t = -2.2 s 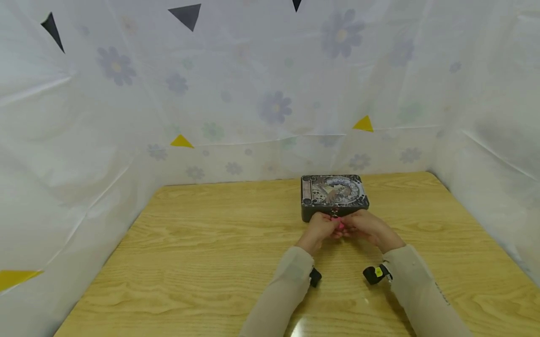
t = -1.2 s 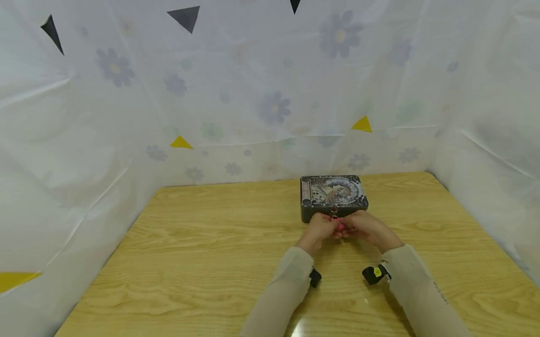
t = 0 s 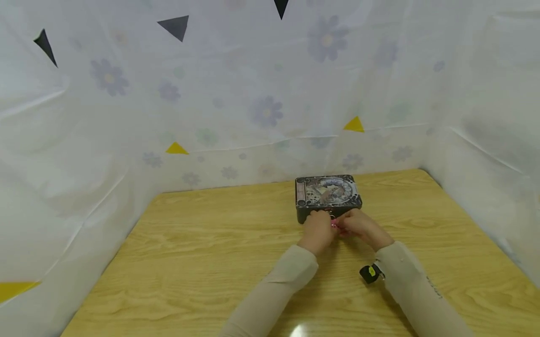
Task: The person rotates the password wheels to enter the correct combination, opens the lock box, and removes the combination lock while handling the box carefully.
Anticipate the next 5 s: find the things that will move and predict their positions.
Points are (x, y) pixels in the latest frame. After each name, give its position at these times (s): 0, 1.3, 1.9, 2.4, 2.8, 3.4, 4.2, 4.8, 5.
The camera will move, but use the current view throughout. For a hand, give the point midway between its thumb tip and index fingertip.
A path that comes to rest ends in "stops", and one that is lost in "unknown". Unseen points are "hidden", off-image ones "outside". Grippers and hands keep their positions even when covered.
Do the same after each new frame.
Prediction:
left hand: (334, 227) (333, 230) (333, 229) (331, 229) (331, 228) (331, 231) (330, 232) (328, 237) (327, 237)

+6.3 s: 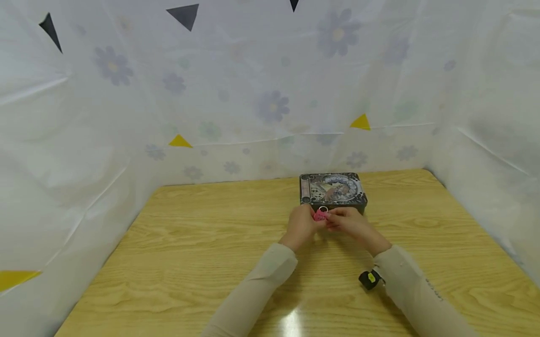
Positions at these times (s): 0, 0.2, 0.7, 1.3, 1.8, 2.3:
pink combination padlock: (321, 214) (320, 215) (315, 216) (299, 217) (289, 219) (288, 223)
left hand: (324, 223) (322, 221) (313, 217) (298, 214) (289, 216) (286, 221)
right hand: (327, 216) (326, 216) (320, 214) (304, 214) (297, 217) (292, 225)

